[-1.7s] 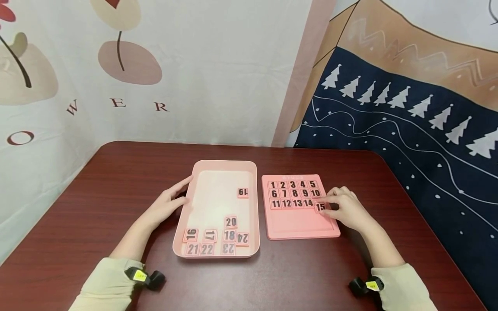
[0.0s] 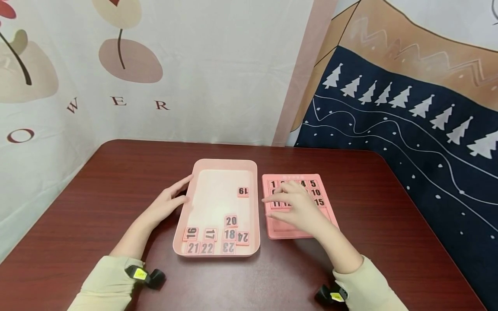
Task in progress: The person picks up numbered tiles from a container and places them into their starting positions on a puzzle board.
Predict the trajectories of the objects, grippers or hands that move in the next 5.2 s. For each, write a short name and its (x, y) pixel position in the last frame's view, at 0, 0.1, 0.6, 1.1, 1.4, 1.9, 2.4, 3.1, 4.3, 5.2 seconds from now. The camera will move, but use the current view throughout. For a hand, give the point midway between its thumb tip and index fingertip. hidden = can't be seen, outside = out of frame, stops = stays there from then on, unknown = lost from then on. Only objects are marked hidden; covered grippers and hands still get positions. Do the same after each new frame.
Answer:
pink number 16 tile: (191, 232) (191, 232) (191, 232) (191, 232) (191, 232) (191, 233) (192, 233) (198, 225) (263, 204) (279, 210)
right hand: (258, 209) (250, 211) (208, 225) (186, 231) (182, 234) (183, 235) (186, 234) (190, 228) (254, 206) (272, 212)

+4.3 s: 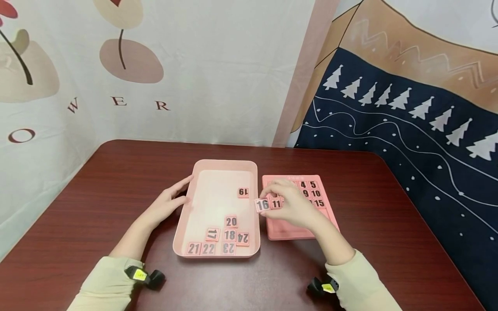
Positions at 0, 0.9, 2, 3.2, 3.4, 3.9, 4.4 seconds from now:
pink number 16 tile: (263, 205) (280, 211) stops
pink number 17 tile: (212, 233) (212, 233) (212, 233) (212, 233) (212, 233) (210, 233) (221, 223)
right hand: (254, 207) (272, 212) (268, 212) (207, 234) (205, 237) (205, 235) (217, 226)

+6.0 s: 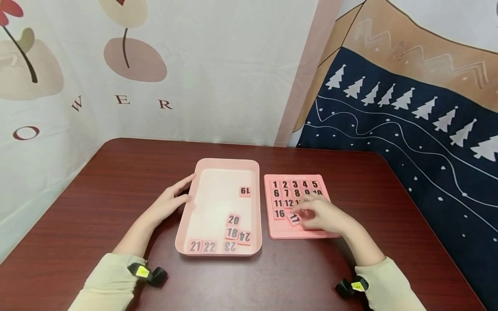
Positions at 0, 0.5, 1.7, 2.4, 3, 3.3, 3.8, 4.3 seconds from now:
right hand: (289, 218) (290, 220) (285, 215) (260, 215) (227, 231) (227, 234) (228, 235) (232, 229)

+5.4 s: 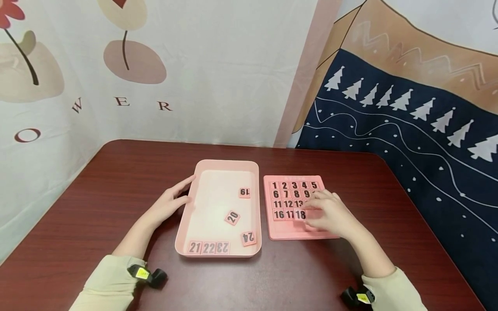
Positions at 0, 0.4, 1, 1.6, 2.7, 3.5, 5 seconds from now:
pink number 19 tile: (244, 192) (244, 192) (244, 192) (244, 192) (245, 191) (249, 184) (293, 204)
right hand: (296, 217) (299, 218) (298, 216) (271, 198) (236, 194) (239, 188) (286, 205)

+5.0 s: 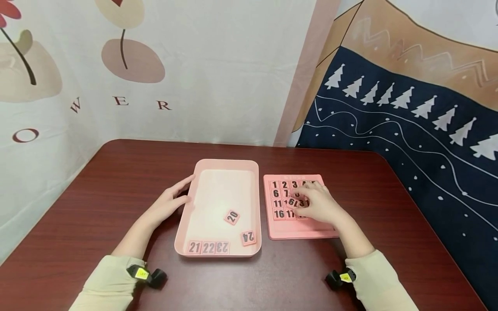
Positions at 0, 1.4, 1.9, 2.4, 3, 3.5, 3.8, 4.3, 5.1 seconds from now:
pink number 19 tile: (293, 203) (313, 206) (317, 216) (314, 216) stops
pink number 20 tile: (232, 217) (232, 217) (232, 217) (232, 217) (232, 217) (232, 217) (232, 217) (233, 216) (246, 211)
right hand: (286, 204) (306, 209) (314, 222) (314, 223) (311, 212) (251, 210) (229, 215) (224, 220) (237, 215)

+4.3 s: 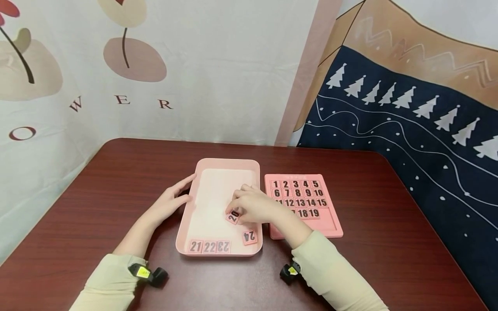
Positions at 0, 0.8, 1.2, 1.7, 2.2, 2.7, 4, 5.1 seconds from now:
pink number 20 tile: (233, 216) (247, 210) (271, 210) (303, 212) (323, 215) stops
right hand: (225, 219) (238, 214) (262, 212) (294, 215) (313, 217) (320, 216) (317, 213) (207, 236)

